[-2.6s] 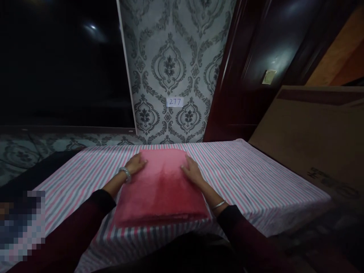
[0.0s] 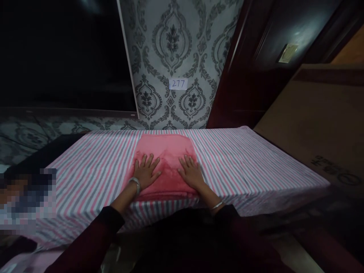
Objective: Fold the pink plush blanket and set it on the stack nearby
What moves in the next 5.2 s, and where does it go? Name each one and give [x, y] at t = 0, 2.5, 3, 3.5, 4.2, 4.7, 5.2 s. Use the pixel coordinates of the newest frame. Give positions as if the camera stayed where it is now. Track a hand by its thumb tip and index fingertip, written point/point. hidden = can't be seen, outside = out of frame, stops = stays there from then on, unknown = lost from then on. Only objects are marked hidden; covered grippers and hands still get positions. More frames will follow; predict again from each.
pink plush blanket: [166, 162] [155, 160] [155, 158] [159, 169] [165, 170] [164, 169] [167, 168]
left hand: [159, 172]/[158, 159] [137, 145]/[140, 148] unknown

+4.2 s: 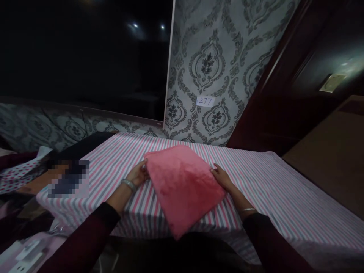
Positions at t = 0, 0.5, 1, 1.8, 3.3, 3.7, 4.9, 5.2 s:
pink plush blanket: [182, 182] [183, 181] [186, 181] [182, 176] stops
left hand: [148, 162]/[150, 164] [158, 153]/[155, 150] [149, 182]/[146, 176] [155, 168]/[150, 155] [171, 146]/[166, 145] [166, 150]/[163, 149] [159, 146]/[157, 143] [174, 149]/[171, 143]
right hand: [210, 170]/[213, 164] [220, 178]/[224, 168] [217, 161]/[215, 160] [209, 160]/[214, 152] [197, 155]/[199, 148] [193, 158]/[195, 155] stops

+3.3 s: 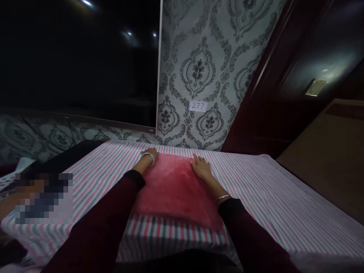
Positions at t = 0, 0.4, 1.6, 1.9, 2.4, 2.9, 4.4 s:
left hand: [164, 153]/[160, 152] [160, 157]/[157, 156] [152, 153]/[150, 150] [168, 156]/[164, 150] [166, 167]/[163, 158] [160, 188]/[161, 175] [173, 206]/[182, 189]
right hand: [192, 161]/[193, 155] [187, 165]/[190, 161] [187, 164]/[189, 160] [187, 164]/[189, 160] [189, 169]/[191, 163] [193, 199]/[193, 184] [217, 199]/[213, 188]

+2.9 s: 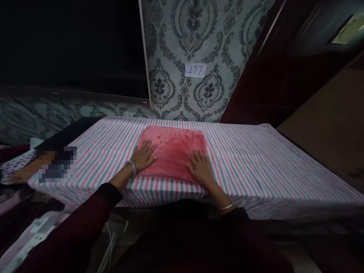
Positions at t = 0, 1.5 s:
left hand: [156, 156]/[157, 145] [168, 169]/[175, 155]
right hand: [186, 163]/[187, 152] [206, 161]/[203, 152]

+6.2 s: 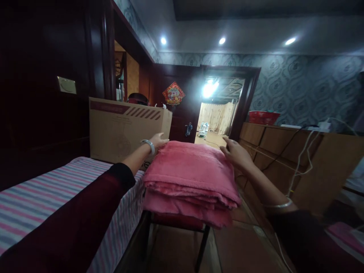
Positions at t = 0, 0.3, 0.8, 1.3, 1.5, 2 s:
right hand: [219, 147]/[221, 137] [193, 151]/[193, 149] [193, 153]/[192, 151] [210, 153]/[211, 152] [218, 154]/[217, 147] [195, 148]/[198, 142]

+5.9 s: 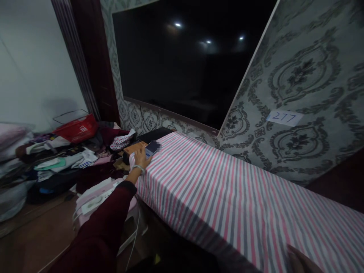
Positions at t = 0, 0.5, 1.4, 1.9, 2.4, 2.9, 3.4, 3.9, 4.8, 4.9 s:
smartphone: [151, 149] [162, 152] [183, 161] [182, 162] [180, 161] [181, 162] [212, 173] [249, 196] [251, 202] [251, 202]
left hand: [150, 157]/[144, 145] [159, 159]/[155, 146] [181, 169]/[177, 154] [182, 170]/[174, 155] [179, 170]/[173, 154] [181, 169]/[174, 153] [210, 183]/[202, 161] [243, 210]/[236, 182] [240, 187]/[250, 201] [242, 188]/[257, 204]

